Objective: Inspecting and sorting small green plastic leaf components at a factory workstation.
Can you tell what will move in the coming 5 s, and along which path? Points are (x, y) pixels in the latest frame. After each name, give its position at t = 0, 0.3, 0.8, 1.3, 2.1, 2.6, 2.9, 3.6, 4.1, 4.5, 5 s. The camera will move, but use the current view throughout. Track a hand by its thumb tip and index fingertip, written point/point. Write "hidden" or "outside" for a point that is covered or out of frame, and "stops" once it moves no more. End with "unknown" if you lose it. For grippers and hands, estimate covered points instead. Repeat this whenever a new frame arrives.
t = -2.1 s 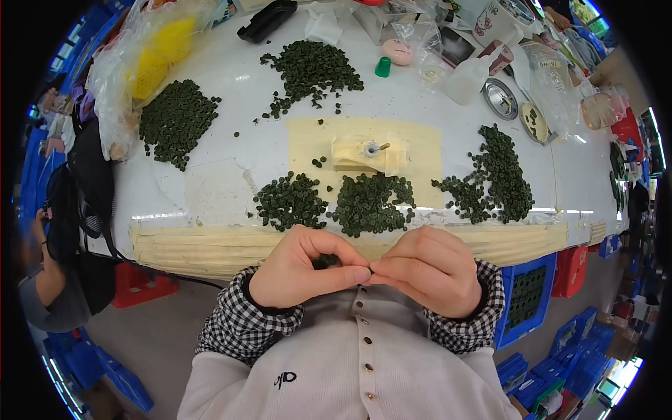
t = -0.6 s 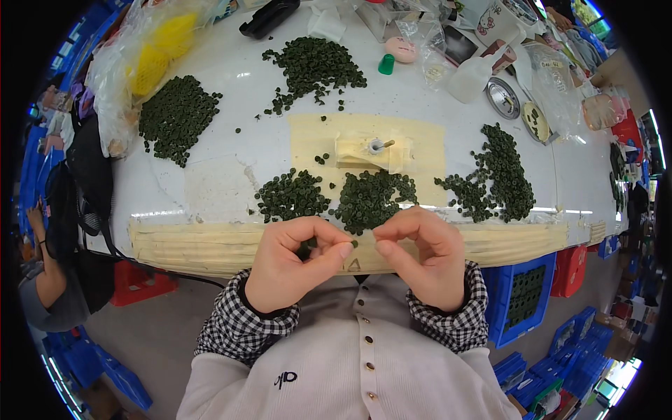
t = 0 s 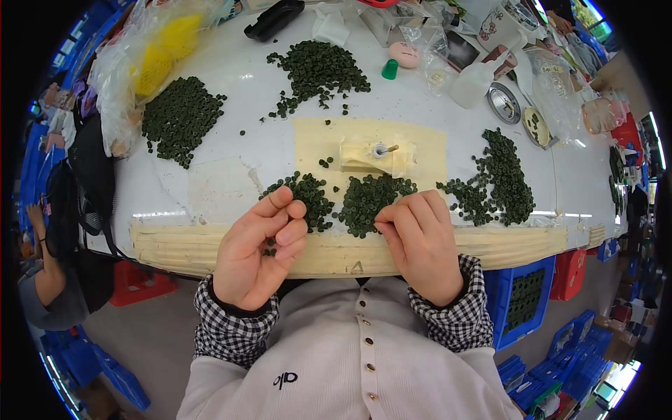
handful of small green plastic leaf parts: (270, 247) (311, 254) (322, 258) (326, 255) hidden hidden hidden hidden (330, 247) (327, 250) (324, 250)
small green plastic leaf piece: hidden hidden hidden hidden hidden hidden hidden (359, 235) (368, 244) stops
left hand: (275, 206)/(288, 190) (309, 208)/(335, 219) (329, 222)/(355, 219) (327, 222)/(354, 221) (339, 233)/(360, 229) (341, 231)/(361, 222) (341, 233)/(363, 222) (348, 239)/(364, 223) (358, 258)/(365, 239) stops
right hand: (388, 225)/(390, 219) (394, 225)/(398, 220) (394, 229)/(399, 223) (404, 228)/(399, 217) (396, 245)/(392, 233) (394, 244)/(396, 234) (393, 245)/(392, 225) (391, 249)/(392, 231) (390, 248)/(393, 238) (383, 248)/(385, 241) (381, 252)/(380, 241)

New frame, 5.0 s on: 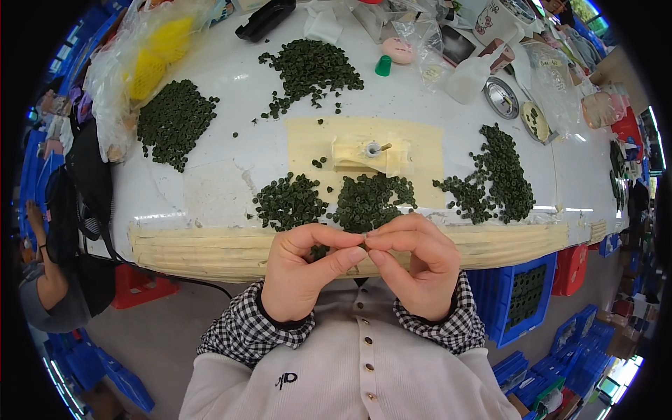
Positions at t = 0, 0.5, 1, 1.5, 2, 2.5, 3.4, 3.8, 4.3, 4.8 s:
handful of small green plastic leaf parts: (318, 252) (327, 260) (321, 259) (322, 259) (320, 261) (253, 230) (318, 270) (326, 272) (330, 262) (328, 256)
small green plastic leaf piece: (363, 246) (374, 259) (368, 253) (368, 251) (366, 253) (293, 203) hidden hidden hidden hidden
left hand: (354, 256)/(355, 240) (366, 267)/(368, 259) (357, 256)/(362, 253) (359, 255)/(362, 248) (355, 257)/(360, 249) (286, 212)/(286, 207) (326, 229)/(361, 238) (335, 235)/(360, 237) (333, 225)/(358, 231) (335, 234)/(359, 241)
right hand: (376, 253)/(374, 242) (382, 264)/(386, 254) (374, 258)/(380, 249) (378, 254)/(379, 245) (373, 258)/(378, 249) (395, 230)/(400, 221) (395, 222)/(394, 214) (395, 228)/(395, 208) (378, 244)/(380, 228) (388, 242)/(388, 235)

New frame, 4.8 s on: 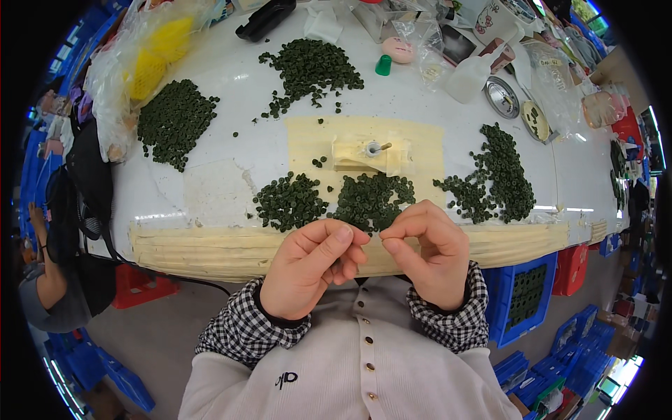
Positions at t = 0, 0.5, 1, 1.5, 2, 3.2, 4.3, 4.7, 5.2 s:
small green plastic leaf piece: hidden (358, 237) (356, 237) (361, 243) (364, 244) (370, 267) (368, 255) (367, 254) (363, 251)
left hand: (335, 233)/(360, 241) (347, 242)/(364, 226) (346, 243)/(361, 225) (357, 253)/(359, 235) (357, 253)/(360, 237) (359, 269)/(366, 265) (357, 261)/(364, 253) (355, 260)/(362, 252) (353, 258)/(359, 249)
right hand: (389, 241)/(388, 234) (393, 240)/(391, 225) (389, 243)/(387, 226) (382, 245)/(385, 235) (377, 249)/(378, 241) (376, 273)/(384, 259) (379, 258)/(379, 247) (376, 259)/(377, 251) (372, 259)/(374, 248)

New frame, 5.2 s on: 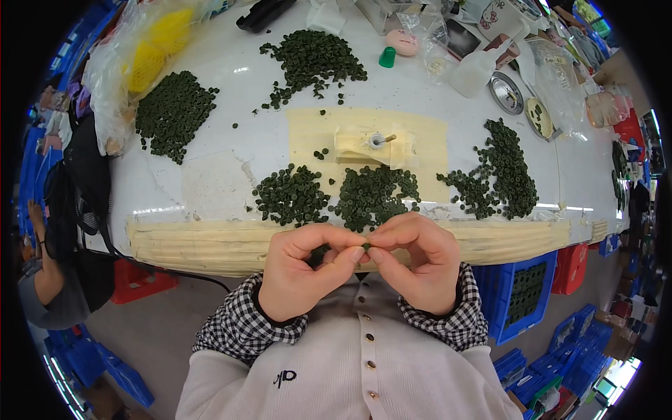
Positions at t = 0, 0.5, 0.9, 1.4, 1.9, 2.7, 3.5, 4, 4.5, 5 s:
handful of small green plastic leaf parts: (317, 255) (262, 226) (270, 236) (352, 244) hidden hidden hidden (315, 238) (325, 244) (320, 243)
small green plastic leaf piece: (365, 246) (307, 205) hidden hidden hidden hidden hidden hidden hidden hidden
small green plastic leaf piece: hidden hidden hidden (331, 276) hidden hidden (349, 225) (353, 230) (367, 236) (361, 231)
left hand: (355, 253)/(362, 243) (302, 216)/(305, 207) (256, 208)/(277, 180) (320, 199)/(386, 209) (360, 242)/(381, 241) (322, 221)/(338, 211) (335, 230)/(348, 212) (341, 237)/(351, 219) (356, 241)/(365, 222) (351, 240)/(358, 220)
right hand: (375, 254)/(377, 243) (405, 221)/(409, 210) (387, 235)/(394, 228) (352, 269)/(355, 259) (381, 254)/(386, 241) (394, 206)/(398, 199) (394, 214)/(399, 206) (394, 230)/(392, 211) (389, 239)/(392, 229) (382, 238)/(388, 227)

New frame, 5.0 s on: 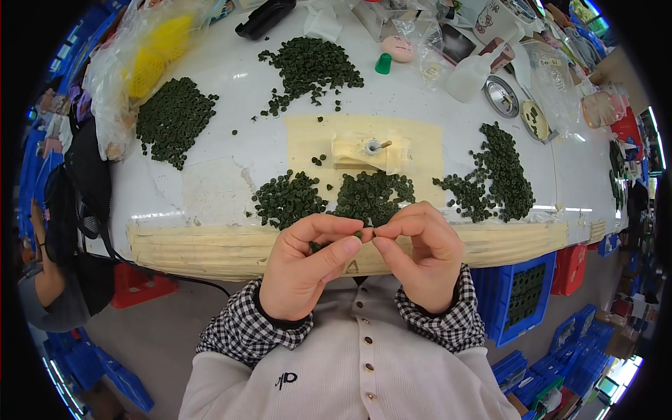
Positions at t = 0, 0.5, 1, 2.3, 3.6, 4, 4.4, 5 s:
handful of small green plastic leaf parts: (318, 247) (319, 248) (320, 250) (323, 259) (254, 227) (288, 236) (325, 256) (331, 259)
small green plastic leaf piece: (358, 235) (361, 238) (366, 243) (370, 256) (293, 200) hidden hidden hidden
left hand: (348, 244)/(355, 224) (352, 247)/(357, 228) (357, 254)/(359, 237) (359, 260)/(365, 254) (288, 210)/(287, 204) (278, 216)/(295, 191) (325, 222)/(355, 229) (334, 230)/(360, 217)
right hand: (379, 242)/(384, 231) (382, 238)/(388, 233) (378, 244)/(384, 237) (380, 258)/(378, 249) (390, 229)/(395, 221) (375, 228)/(380, 221) (395, 226)/(397, 213) (392, 235)/(390, 221)

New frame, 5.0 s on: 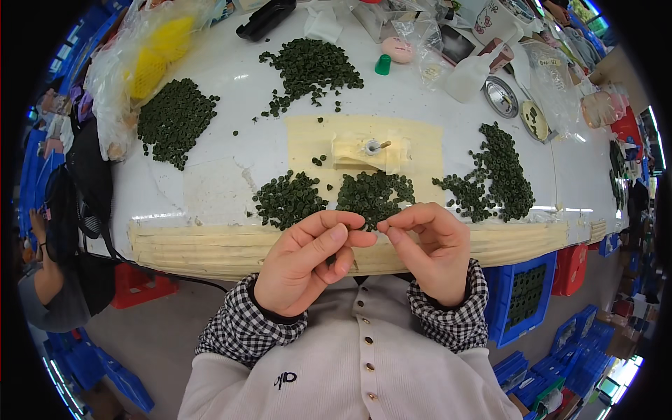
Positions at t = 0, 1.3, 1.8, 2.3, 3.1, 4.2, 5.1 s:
handful of small green plastic leaf parts: (331, 258) (330, 244) (329, 244) (340, 250) (329, 254) (326, 258) (323, 258)
small green plastic leaf piece: hidden (365, 241) (367, 240) (375, 252) (373, 254) (368, 251) (366, 249)
left hand: (333, 230)/(359, 217) (356, 245)/(362, 234) (358, 245)/(362, 232) (361, 251)/(372, 248) (360, 256)/(370, 251) (359, 256)/(369, 249) (356, 252)/(363, 245)
right hand: (392, 235)/(390, 221) (380, 247)/(381, 235) (378, 247)/(378, 236) (379, 260)/(381, 249) (381, 254)/(381, 246) (379, 255)/(382, 247) (374, 259)/(375, 247)

